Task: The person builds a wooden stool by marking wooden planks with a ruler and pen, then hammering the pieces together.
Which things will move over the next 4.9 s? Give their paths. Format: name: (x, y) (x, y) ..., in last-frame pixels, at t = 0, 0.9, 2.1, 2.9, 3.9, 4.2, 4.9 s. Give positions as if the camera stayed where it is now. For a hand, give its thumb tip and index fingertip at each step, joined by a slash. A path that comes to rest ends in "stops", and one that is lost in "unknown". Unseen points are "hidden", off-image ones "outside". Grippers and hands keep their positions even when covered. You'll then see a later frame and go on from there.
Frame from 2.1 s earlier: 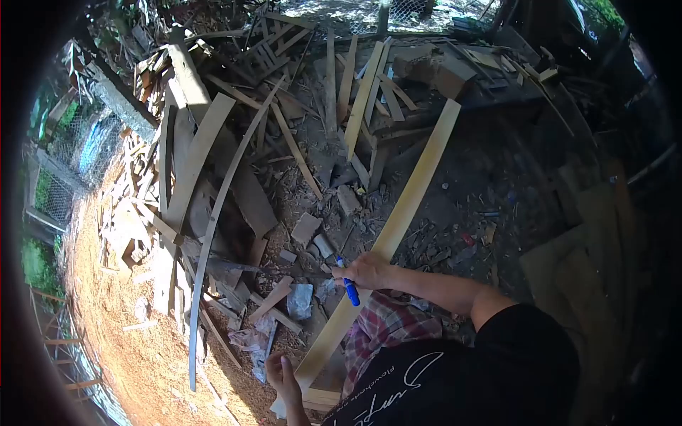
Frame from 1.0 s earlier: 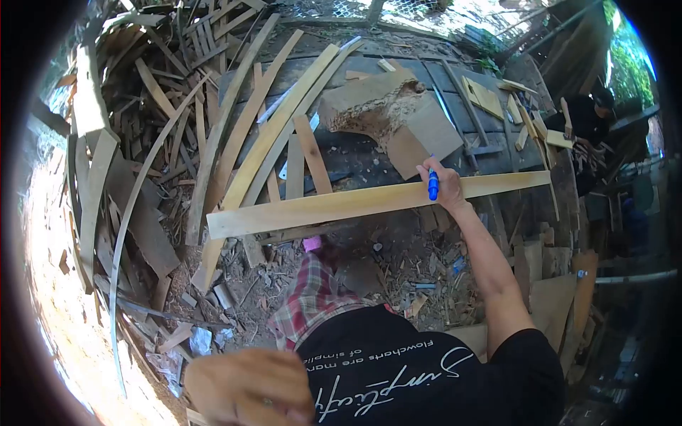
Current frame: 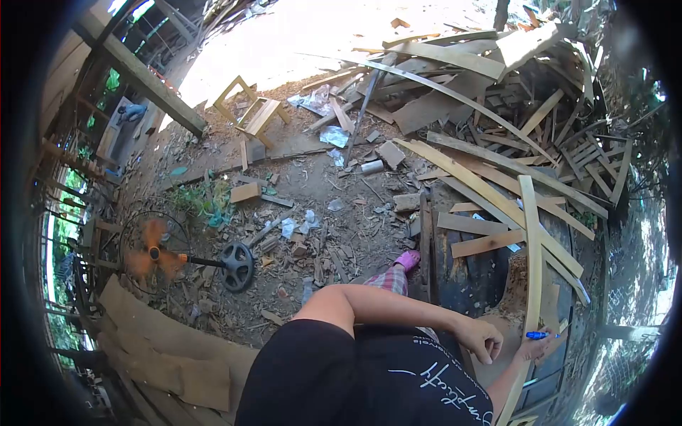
long pale wooden plank: (532, 314) (532, 317) (522, 306) (523, 299) (538, 311) (536, 317) (538, 310)
metal ruler with pink stripe: (496, 232) (496, 232) (496, 232) (512, 242) (453, 163) (514, 244) (521, 253)
left hand: (487, 364)/(490, 357) (472, 335)/(471, 329) (526, 206)/(531, 198) (487, 226)/(489, 221) (426, 178)/(425, 181) (497, 211)/(501, 200) (510, 224)/(522, 216)

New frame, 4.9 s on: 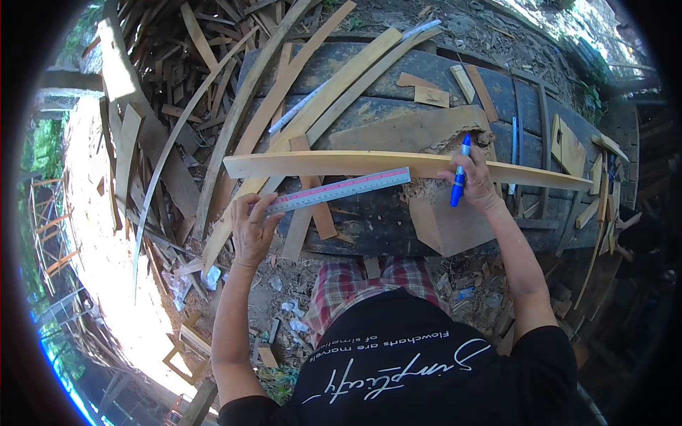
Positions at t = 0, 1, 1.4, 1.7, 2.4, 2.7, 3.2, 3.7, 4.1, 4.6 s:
long pale wooden plank: (424, 165) (383, 161) (382, 193) (376, 196) (370, 204) (368, 187) (386, 155) stops
blue marker pen: (461, 171) (415, 174) (405, 182) (404, 179) (386, 195) (395, 190) (404, 171) (401, 170) (388, 180) (388, 178)
metal ruler with pink stripe: (328, 192) (316, 179) (315, 178) (309, 189) (267, 207) (270, 193) (290, 153) (299, 146) stops
left hand: (283, 215)/(273, 194) (265, 194)/(259, 172) (267, 195)/(260, 173) (264, 211)/(255, 190) (249, 223)/(244, 209) (253, 205)/(250, 190) (275, 165)/(274, 143) (283, 156)/(283, 134) (283, 156)/(284, 135) (297, 159)/(301, 143)
right hand: (443, 175)/(455, 159) (395, 189)/(401, 161) (389, 190)/(393, 168) (381, 186)/(389, 165) (380, 212)/(377, 189) (382, 199)/(384, 185) (393, 170)/(391, 163) (388, 164)/(389, 167) (380, 176)/(378, 182) (380, 172)/(378, 177)

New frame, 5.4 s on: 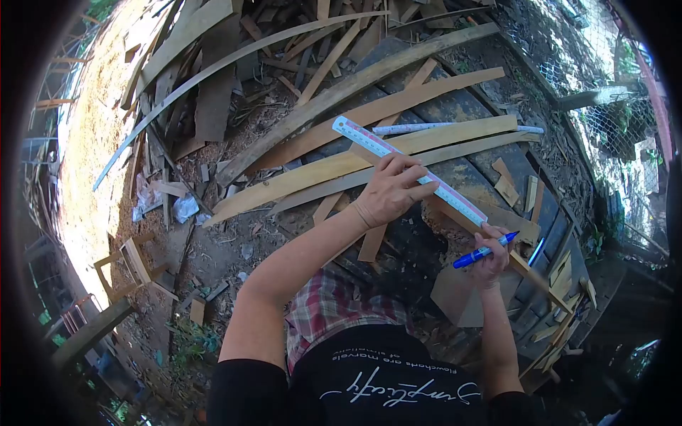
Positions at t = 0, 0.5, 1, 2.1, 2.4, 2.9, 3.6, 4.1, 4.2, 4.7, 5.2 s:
long pale wooden plank: (474, 227) (473, 221) (462, 227) (463, 249) (462, 248) (462, 246) (455, 247) (457, 246) (456, 245) (458, 247) (472, 247)
blue marker pen: (485, 250) (487, 237) (482, 235) (509, 227) (509, 227) (514, 223) (494, 226) stops
metal ruler with pink stripe: (416, 173) (423, 163) (427, 160) (440, 179) (440, 179) (433, 175) (442, 173) (454, 171) (455, 171) (442, 170) (414, 169)
left hand: (415, 193)/(436, 187) (421, 180)/(439, 176) (439, 178)/(443, 169) (441, 194)/(444, 170) (442, 194)/(444, 171) (435, 201)/(442, 181) (448, 191)/(449, 176) (449, 193)/(454, 178) (449, 193)/(454, 178) (442, 197)/(450, 180) (439, 194)/(453, 177)
right hand: (476, 235)/(485, 241) (483, 223)/(490, 227) (477, 227)/(482, 223) (493, 220)/(505, 213) (490, 218)/(504, 210) (500, 220)/(509, 212) (470, 229)/(494, 209) (481, 217)/(500, 206) stops

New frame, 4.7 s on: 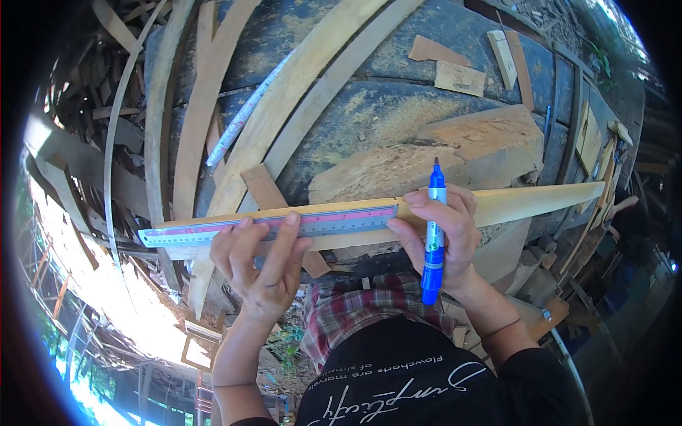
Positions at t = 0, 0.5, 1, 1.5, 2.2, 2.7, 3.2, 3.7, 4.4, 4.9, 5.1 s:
long pale wooden plank: (416, 215) (450, 196) (463, 183) (455, 189) (458, 194) (452, 188) (429, 180) stops
blue marker pen: (435, 231) (428, 243) (430, 244) (428, 244) (427, 244) (426, 245) (480, 262) (553, 244) (550, 233) stops
metal ruler with pink stripe: (264, 227) (250, 222) (251, 215) (219, 233) (226, 230) (231, 236) (303, 279) (476, 220) (475, 214) stops
left hand: (307, 241)/(295, 220) (298, 244)/(287, 227) (284, 253)/(273, 232) (137, 243)/(141, 234) (147, 238)/(151, 233) (152, 240)/(155, 240) (185, 297)/(185, 295) (384, 230)/(380, 218) (392, 221)/(386, 217) (386, 216)/(376, 210) (386, 217)/(376, 211)
right hand: (395, 224)/(419, 207) (394, 224)/(411, 209) (402, 223)/(413, 208) (403, 221)/(411, 209) (404, 221)/(409, 209) (398, 221)/(407, 212) (454, 240)/(477, 230) (546, 221)/(561, 214) (543, 211)/(560, 205) stops

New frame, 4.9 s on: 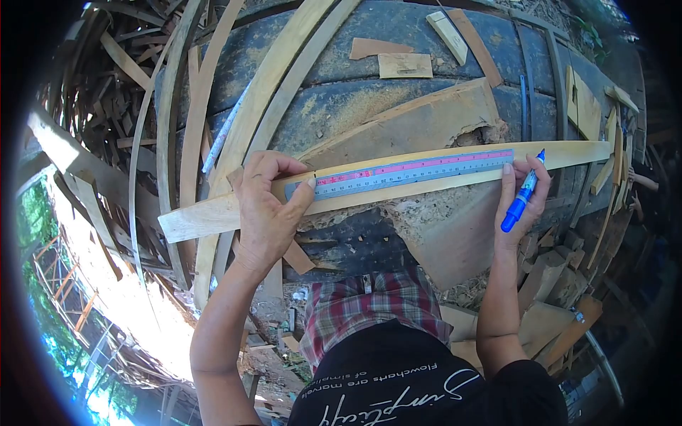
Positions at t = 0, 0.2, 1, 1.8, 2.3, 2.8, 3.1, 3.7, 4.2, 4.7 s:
long pale wooden plank: (396, 177) (396, 177) (396, 177) (396, 177) (396, 177) (384, 174) (392, 172) (371, 176) stops
blue marker pen: (524, 192) (525, 192) (559, 188) (557, 184) (556, 177) (536, 196) (499, 220) (533, 273) (564, 209) (566, 204)
metal ruler with pink stripe: (405, 173) (407, 171) (415, 170) (409, 171) (412, 166) (349, 219) (301, 245) (426, 285) (474, 215) (472, 212)
left hand: (306, 180)/(296, 175) (306, 182)/(297, 177) (310, 185)/(301, 182) (306, 180)/(295, 180) (306, 194)/(305, 176) (275, 256)/(254, 240) (242, 279)/(225, 267) (334, 314)/(328, 303) (396, 248)/(388, 233) (393, 251)/(379, 221)
right hand: (509, 167)/(527, 157) (510, 168)/(528, 157) (549, 165)/(544, 164) (542, 159)/(541, 160) (547, 177)/(558, 156) (532, 195)/(534, 171) (490, 226)/(490, 204) (522, 256)/(541, 244) (554, 187)/(568, 181) (554, 181)/(567, 174)

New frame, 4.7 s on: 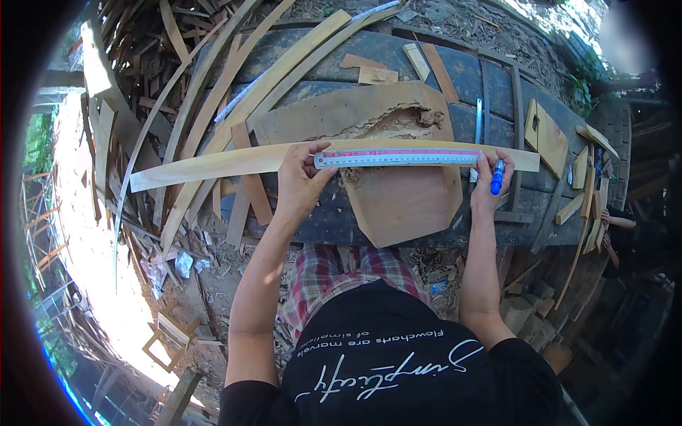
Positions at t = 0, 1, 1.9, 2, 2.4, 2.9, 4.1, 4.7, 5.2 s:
blue marker pen: (498, 177) (482, 178) (486, 188) (500, 190) (499, 179) (493, 176) (540, 195) stops
metal ruler with pink stripe: (400, 158) (391, 153) (397, 151) (395, 152) (395, 151) (396, 153) (503, 165) stops
left hand: (332, 170)/(325, 144) (322, 147)/(315, 144) (326, 145)/(317, 146) (325, 144)/(317, 146) (325, 144)/(317, 145) (324, 145)/(318, 145) (462, 154)/(454, 152) stops
right hand: (482, 154)/(496, 151) (471, 157)/(484, 152) (486, 162)/(491, 157) (499, 168)/(500, 161) (489, 162)/(490, 158) (481, 158)/(484, 155) (539, 177)/(548, 179) (539, 175)/(548, 174) (536, 175)/(547, 173)

